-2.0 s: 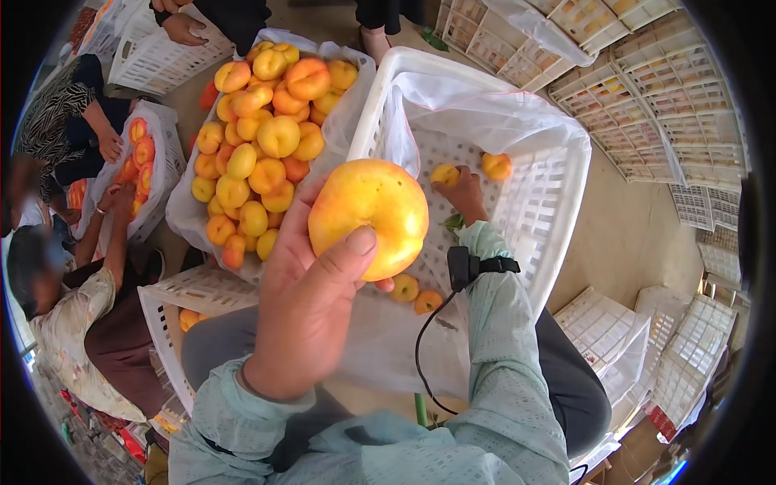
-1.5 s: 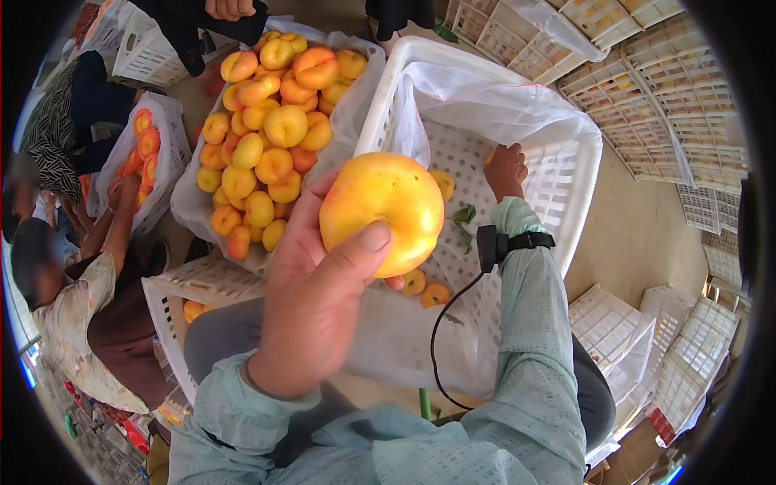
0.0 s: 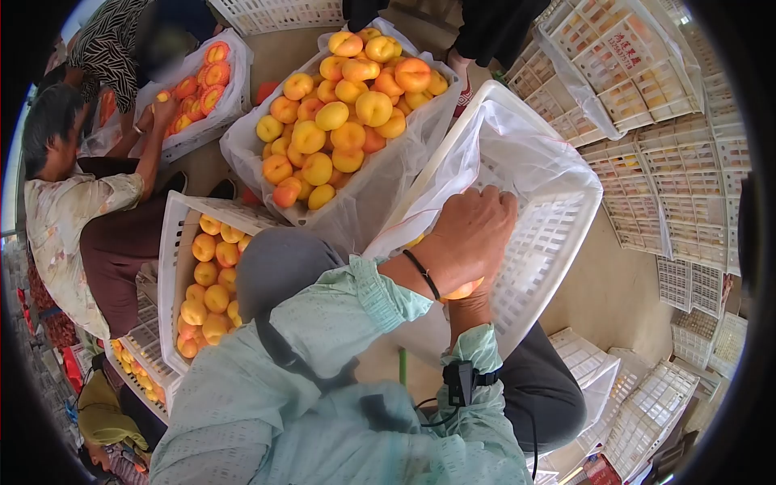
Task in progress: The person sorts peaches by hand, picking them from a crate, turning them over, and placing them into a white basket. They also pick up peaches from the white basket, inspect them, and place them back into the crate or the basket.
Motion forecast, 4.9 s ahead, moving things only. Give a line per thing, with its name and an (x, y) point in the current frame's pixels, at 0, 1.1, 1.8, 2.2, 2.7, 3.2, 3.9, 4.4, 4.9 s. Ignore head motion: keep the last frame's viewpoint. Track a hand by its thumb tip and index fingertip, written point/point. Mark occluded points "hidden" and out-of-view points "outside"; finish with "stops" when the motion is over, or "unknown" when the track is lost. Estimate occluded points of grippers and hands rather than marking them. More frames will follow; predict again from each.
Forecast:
large yellow-orange peach: (521, 214) (488, 173) (190, 281) (172, 321) (253, 352) stops
left hand: (499, 235)/(498, 212) (495, 199)/(489, 120) (187, 290)/(181, 272) (169, 329)/(166, 312) (247, 358)/(247, 341) (254, 357)/(255, 342) (202, 355)/(191, 342) (214, 354)/(200, 338) (197, 352)/(190, 346)
right hand: (500, 225)/(470, 206) (413, 309)/(427, 285) (389, 320)/(402, 295) (397, 311)/(409, 292) (412, 303)/(414, 290) (405, 303)/(417, 287) (408, 301)/(417, 288) (294, 350)/(290, 311) (212, 332)/(211, 314)

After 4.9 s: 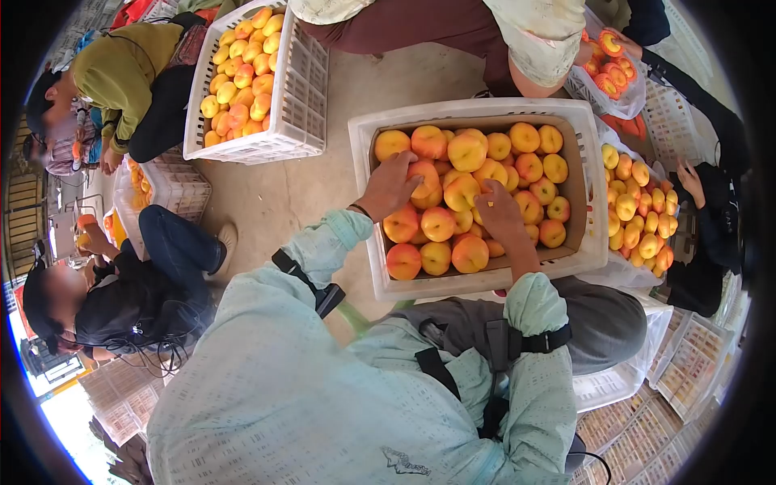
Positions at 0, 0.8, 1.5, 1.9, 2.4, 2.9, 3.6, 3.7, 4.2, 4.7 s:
orange-red flat peach: (467, 152) (467, 152) (463, 152) (461, 155) (463, 154) (464, 154) (480, 154) (492, 154) (500, 161) (477, 156)
red-blushed yellow peach: (428, 142) (428, 142) (428, 142) (428, 142) (431, 139) (433, 140) (432, 140) (431, 140) (442, 141) (438, 130)
left hand: (418, 178)/(414, 162) (416, 170)/(418, 155) (440, 194)/(431, 145) (440, 190)/(433, 142) (436, 148)/(421, 131) (441, 156)/(425, 124) (448, 158)/(427, 122) (448, 157)/(425, 121) (449, 163)/(447, 130) (446, 149)/(439, 122)
right hand: (478, 198)/(486, 184) (462, 197)/(470, 186) (470, 154)/(488, 155) (471, 166)/(475, 173) (483, 196)/(491, 200) (462, 165)/(482, 141) (475, 165)/(492, 158) (486, 162)/(495, 160) (495, 166)/(495, 167) (476, 171)/(476, 170)

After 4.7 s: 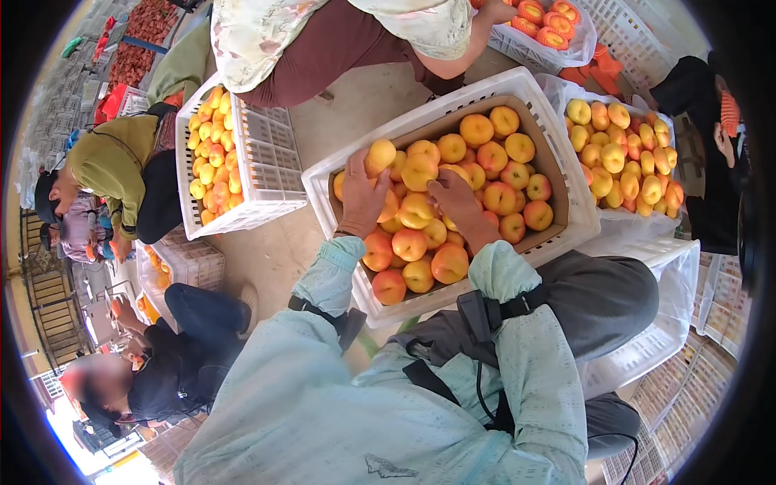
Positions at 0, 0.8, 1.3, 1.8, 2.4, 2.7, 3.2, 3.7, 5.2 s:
orange-red flat peach: (420, 170) (499, 168) (526, 154) (589, 176) (593, 199) (557, 210) (534, 218) stops
yellow-orange peach: (537, 215) (537, 215) (537, 215) (537, 215) (542, 216) (525, 196) (493, 188) (476, 173) hidden
red-blushed yellow peach: (380, 156) (429, 174) hidden hidden hidden hidden hidden hidden hidden
left hand: (388, 174)/(372, 151) (439, 191)/(419, 153) (392, 184)/(388, 152) (451, 198)/(455, 178) (542, 215)/(543, 201) (522, 194)/(520, 190) (486, 178)/(496, 176) (452, 204)/(442, 173) (435, 197)/(417, 153)
right hand: (428, 182)/(431, 180) (506, 153)/(503, 154) (540, 141)/(533, 138) (607, 166)/(596, 151) (599, 192)/(605, 180) (560, 209)/(566, 191) (527, 182)/(529, 170) (482, 175)/(479, 177) (519, 147)/(513, 135)

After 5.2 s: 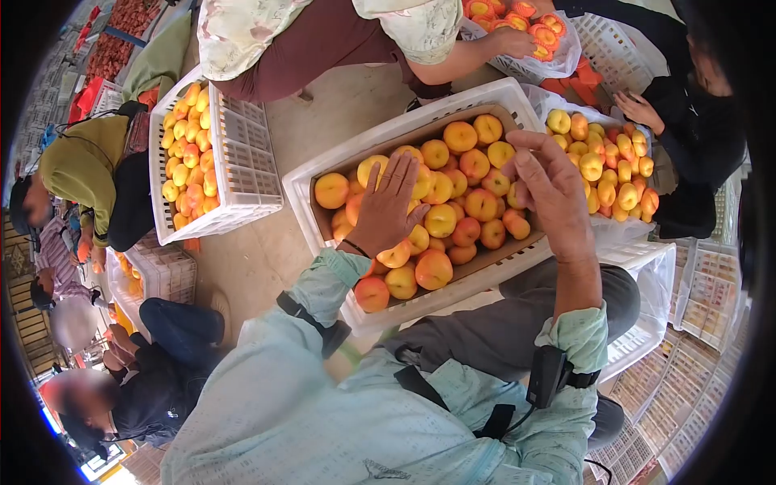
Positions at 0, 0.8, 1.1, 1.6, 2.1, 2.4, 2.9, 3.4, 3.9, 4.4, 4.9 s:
yellow peach: (501, 154) (501, 154) (501, 154) (501, 154) (501, 154) (501, 154) (501, 154) (461, 151) stops
golden-orange peach: (487, 129) (487, 129) (487, 129) (487, 129) (487, 129) (487, 129) (487, 129) (487, 129) (483, 130) (470, 134) (452, 132)
left hand: (423, 204)/(406, 159) (469, 143)/(476, 136) (459, 148)/(479, 136) (422, 155)/(440, 140) (409, 167)/(425, 142) (406, 171)/(424, 142) (406, 166)/(421, 141) stops
right hand: (520, 159)/(512, 146) (613, 365)/(612, 355) (605, 354)/(603, 345) (642, 332)/(639, 321) (565, 141)/(560, 140) (506, 160)/(509, 171) (499, 155)/(506, 169) (475, 144)/(490, 155) (486, 129)/(488, 147) (473, 124)/(482, 139) (455, 125)/(467, 126)

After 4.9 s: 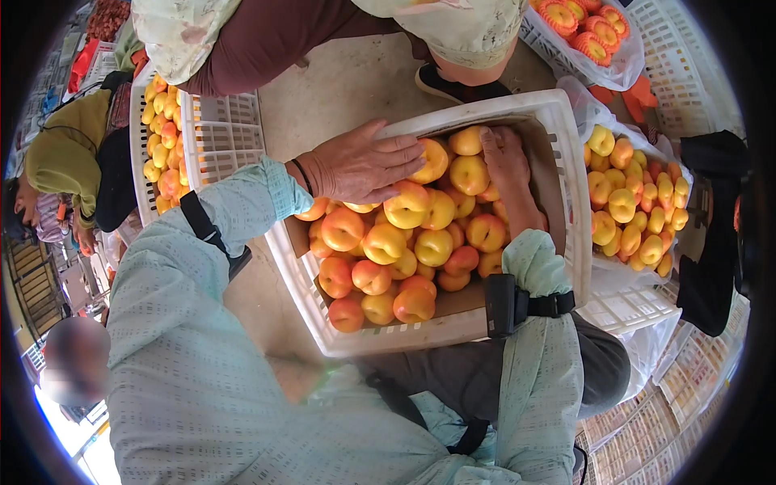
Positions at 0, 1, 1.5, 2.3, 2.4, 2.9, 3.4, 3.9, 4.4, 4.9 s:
left hand: (398, 189)/(419, 161) (397, 189)/(431, 160) (388, 171)/(428, 160) (382, 169)/(413, 164) (382, 169)/(415, 163) (381, 169)/(417, 164) (388, 171)/(428, 162) (387, 173)/(432, 166) (441, 213)/(491, 201) (644, 445)/(653, 436)
right hand: (473, 132)/(490, 131) (430, 164)/(449, 155) (474, 156)/(476, 150) (468, 166)/(479, 164) (467, 170)/(483, 160) (471, 152)/(479, 131) (496, 157)/(503, 132) (618, 467)/(633, 444) (579, 481)/(587, 471) (595, 390)/(599, 380)

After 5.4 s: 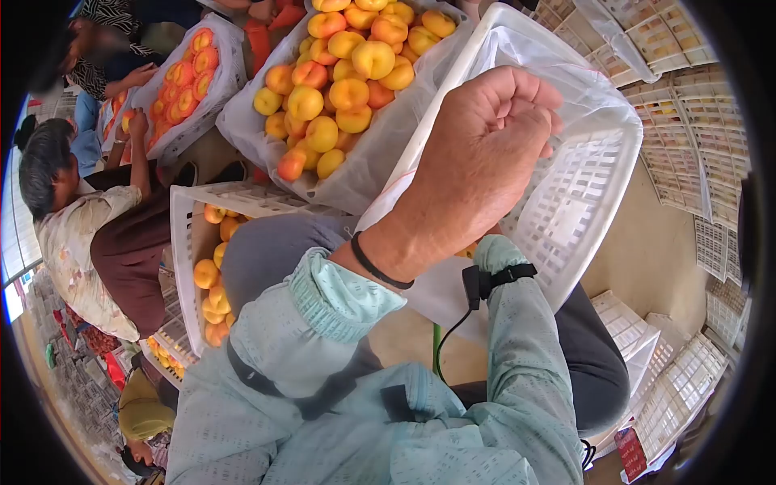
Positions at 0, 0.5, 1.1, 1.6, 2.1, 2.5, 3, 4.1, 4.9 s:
yellow-orange flat peach: (512, 169) (541, 185) (470, 271) (384, 388) (189, 315) (251, 315) (255, 307) stops
left hand: (543, 118)/(558, 112) (560, 141)/(560, 132) (432, 318)/(515, 377) (279, 465)/(312, 432) (178, 341)/(173, 313) (248, 325)/(246, 304) (250, 314)/(249, 294) (247, 317)/(253, 293) (267, 326)/(249, 296)
right hand: (450, 204)/(450, 193) (562, 192)/(519, 197) (587, 434)/(532, 386) outside/(357, 440) (286, 458)/(277, 416) (369, 386)/(371, 347) (384, 369)/(385, 337) (403, 355)/(404, 328) (415, 338)/(411, 318)

